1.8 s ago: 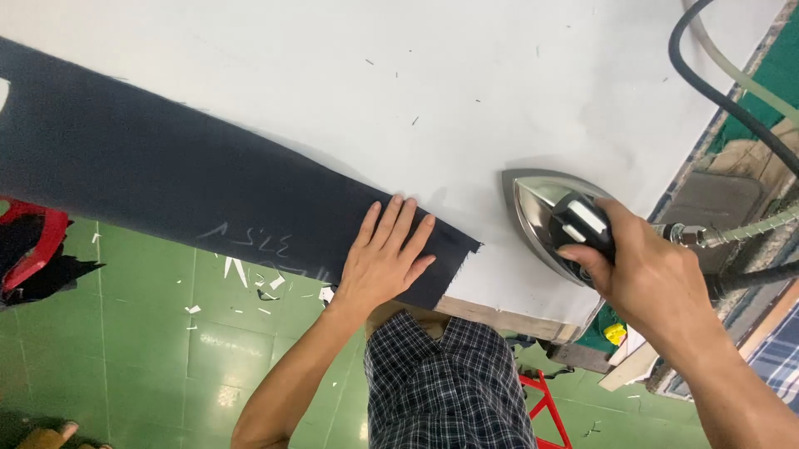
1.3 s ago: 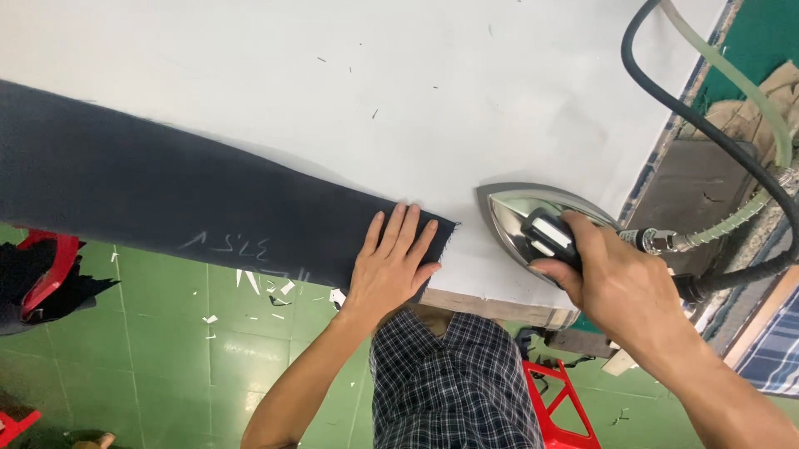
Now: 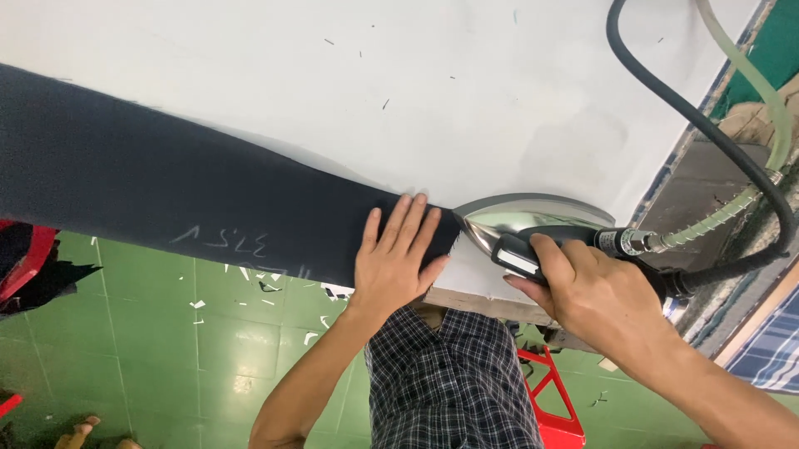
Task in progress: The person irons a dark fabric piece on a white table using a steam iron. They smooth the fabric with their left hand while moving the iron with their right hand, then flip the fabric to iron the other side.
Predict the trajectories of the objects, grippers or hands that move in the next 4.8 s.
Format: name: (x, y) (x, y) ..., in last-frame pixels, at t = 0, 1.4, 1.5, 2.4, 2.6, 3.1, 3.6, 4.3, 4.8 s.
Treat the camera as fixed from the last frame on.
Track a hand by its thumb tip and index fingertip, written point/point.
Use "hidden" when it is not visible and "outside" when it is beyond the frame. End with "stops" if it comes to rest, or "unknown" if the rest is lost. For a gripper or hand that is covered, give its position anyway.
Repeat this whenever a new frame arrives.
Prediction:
steam iron: (556, 247) (535, 233) (539, 233) (496, 218) (498, 219) (503, 213) (485, 207) (448, 200) (454, 197)
left hand: (450, 253)/(437, 208) (393, 243)/(375, 197) (392, 243)/(374, 198) (350, 235)/(330, 184) (333, 232)/(315, 186) (331, 228)/(317, 186) (330, 231)/(316, 182) (282, 212)/(257, 161) (264, 203)/(240, 159)
right hand: (516, 286)/(542, 238) (490, 277)/(509, 228) (496, 280)/(514, 232) (441, 276)/(455, 218) (505, 316)/(500, 277) (457, 279)/(463, 211) (438, 254)/(445, 208) (376, 254)/(382, 190) (381, 252)/(395, 191)

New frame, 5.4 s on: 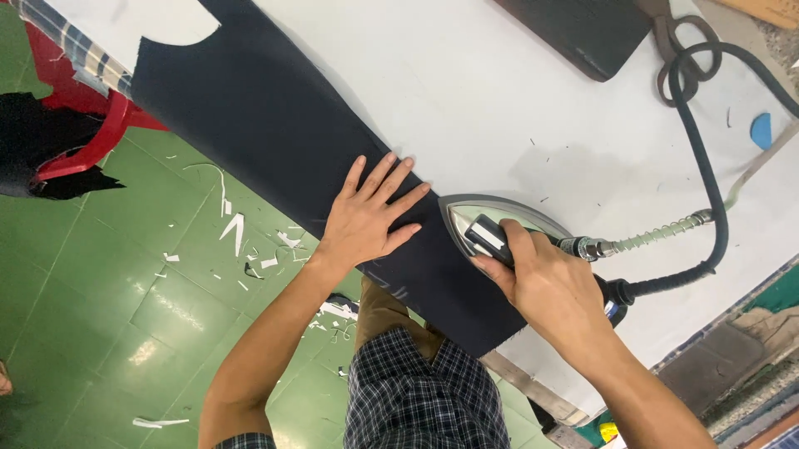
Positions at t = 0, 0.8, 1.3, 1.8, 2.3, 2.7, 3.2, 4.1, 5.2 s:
steam iron: (514, 247) (517, 241) (488, 213) (471, 205) (477, 209) stops
dark rectangular pressing block: (579, 27) (579, 27) (579, 27) (579, 27) (579, 27) (564, 2) (608, 212) (541, 313) (541, 313)
left hand: (425, 226)/(432, 184) (381, 181)/(389, 142) (382, 180)/(389, 141) (381, 180)/(374, 119) (385, 177)/(375, 112) (384, 175)/(373, 113) (384, 176)/(376, 117) (369, 169)/(372, 127) (326, 123)/(330, 77)
right hand: (479, 263)/(507, 227) (478, 256)/(505, 220) (436, 216)/(467, 181) (471, 221)/(497, 176) (668, 140)/(731, 96) (577, 71)/(611, 8) (576, 245)/(630, 238) (495, 269)/(510, 237) (438, 220)/(470, 184)

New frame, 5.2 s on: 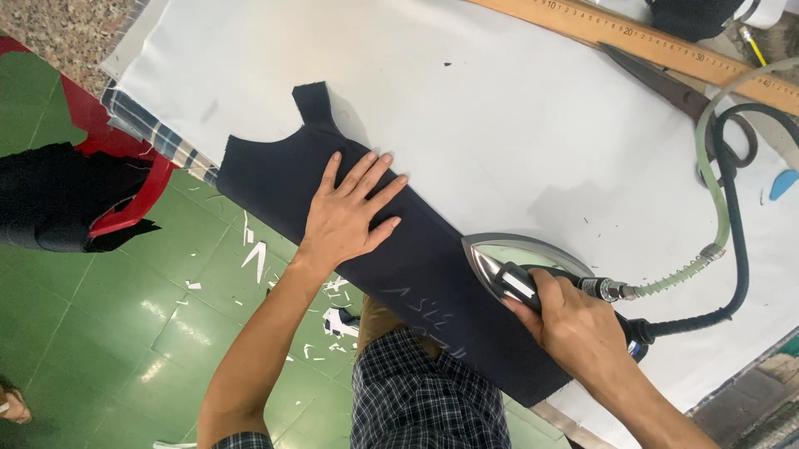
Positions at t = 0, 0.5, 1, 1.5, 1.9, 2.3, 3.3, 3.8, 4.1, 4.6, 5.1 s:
steam iron: (539, 284) (506, 256) (495, 239) (496, 242) (492, 239) (492, 241) (494, 240) (509, 256) (507, 256) (471, 218) (468, 213)
dark navy fabric piece: (381, 249) (380, 251) (380, 250) (382, 251) (376, 252) (387, 252) (388, 257) (378, 247) (373, 244) (367, 240) (364, 241)
left hand: (400, 214)/(407, 175) (399, 214)/(407, 174) (364, 201)/(352, 162) (308, 123)/(291, 91) (280, 103)/(276, 84) (441, 128)/(461, 102) (356, 191)/(361, 142) (348, 174)/(354, 133) (350, 171)/(355, 130) (349, 167)/(355, 131) (336, 159)/(339, 117)
right hand: (509, 305)/(538, 273) (474, 271)/(502, 241) (452, 259)/(484, 218) (457, 263)/(488, 217) (452, 263)/(484, 217) (452, 265)/(481, 221) (458, 261)/(481, 215) (472, 283)/(497, 239) (475, 274)/(497, 237) (433, 228)/(454, 194) (428, 232)/(449, 187)

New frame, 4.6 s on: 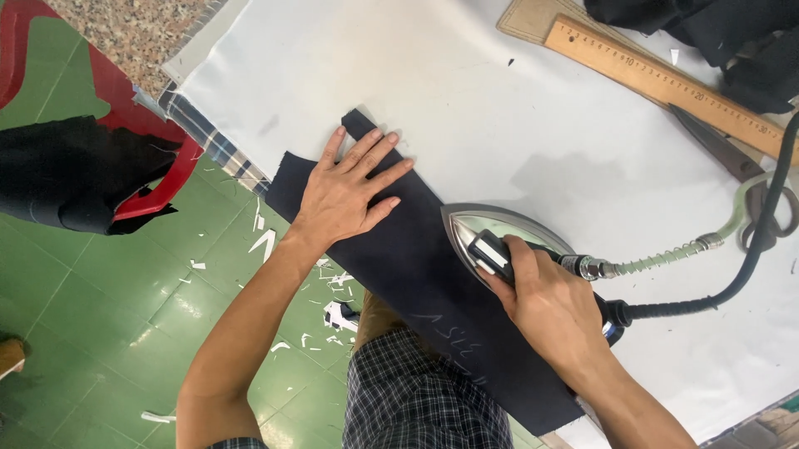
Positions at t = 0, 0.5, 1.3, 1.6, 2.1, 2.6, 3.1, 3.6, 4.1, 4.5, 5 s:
steam iron: (517, 259) (513, 255) (490, 231) (493, 234) (493, 244) (473, 220) (458, 201) (466, 212) (443, 187) (426, 170) (424, 167)
left hand: (403, 198)/(413, 161) (391, 187)/(399, 146) (384, 182)/(390, 140) (378, 178)/(386, 137) (379, 175)/(386, 134) (373, 175)/(378, 132) (373, 172)/(372, 124) (371, 169)/(366, 118) (371, 165)/(360, 114) (371, 167)/(358, 113) (488, 309)/(496, 281)
right hand: (487, 273)/(511, 242) (482, 278)/(507, 234) (458, 250)/(493, 205) (461, 250)/(492, 206) (463, 265)/(495, 220) (442, 230)/(470, 189) (427, 212)/(462, 170) (439, 229)/(469, 183) (412, 198)/(446, 156) (392, 175)/(431, 140) (374, 151)/(416, 132)

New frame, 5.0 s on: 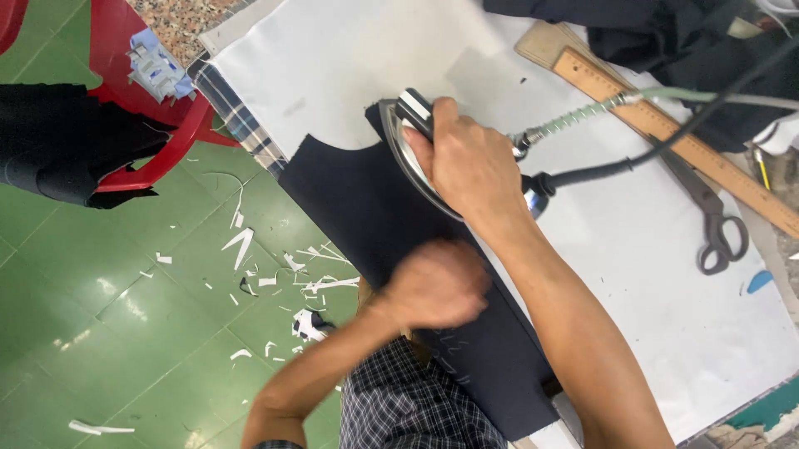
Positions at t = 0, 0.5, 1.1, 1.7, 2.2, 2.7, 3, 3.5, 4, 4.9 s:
steam iron: (447, 156) (453, 172) (434, 153) (404, 120) (400, 120) (404, 118) (403, 118) (389, 89) stops
dark rectangular pressing block: (572, 412) (573, 391) (490, 274) (469, 239) (472, 238) (472, 239) (472, 240) (470, 242) (467, 243) (461, 232)
left hand: (485, 301)/(494, 275) (574, 418)/(596, 384) (497, 302)/(526, 279) (480, 250)/(508, 242) (467, 284)/(501, 243) (470, 284)/(505, 243) (470, 283)/(507, 246) (475, 263)/(506, 241) (482, 251)/(487, 247) (483, 246)/(487, 233)
right hand: (405, 135)/(442, 125) (417, 146)/(443, 124) (392, 123)/(429, 116) (361, 87)/(399, 81) (358, 82)/(396, 79) (359, 81)/(399, 82) (362, 83)/(401, 79) (341, 70)/(387, 56) (336, 72)/(382, 51) (348, 83)/(386, 52)

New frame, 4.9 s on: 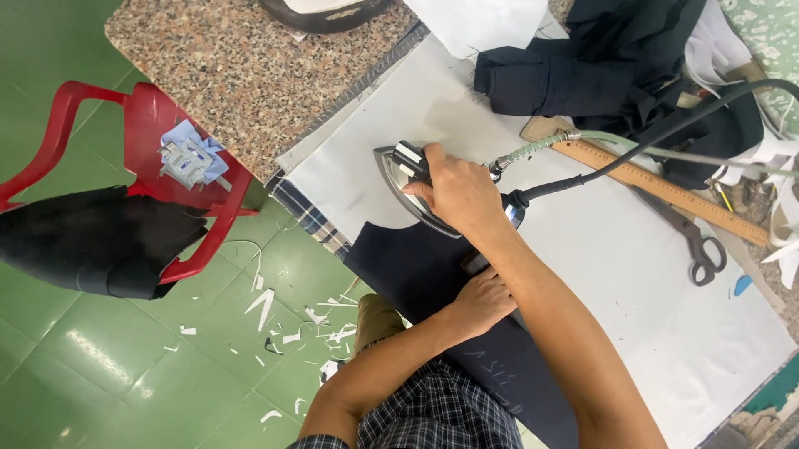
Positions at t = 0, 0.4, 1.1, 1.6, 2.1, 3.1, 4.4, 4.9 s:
steam iron: (436, 188) (438, 176) (598, 336) (649, 434) outside outside outside outside
dark rectangular pressing block: (504, 287) (492, 284) (432, 208) (521, 304) (547, 338) (551, 345) (623, 421) (612, 411)
left hand: (527, 297)/(526, 285) (513, 290)/(518, 281) (427, 234)/(460, 200) (506, 321)/(549, 304) (531, 352)/(574, 339) (534, 363)/(573, 341) (609, 440)/(640, 415) (588, 415)/(619, 409)
right hand: (409, 190)/(434, 163) (410, 173)/(427, 147) (548, 330)/(558, 299) (602, 410)/(611, 388) outside/(652, 433) outside/(661, 445) outside outside

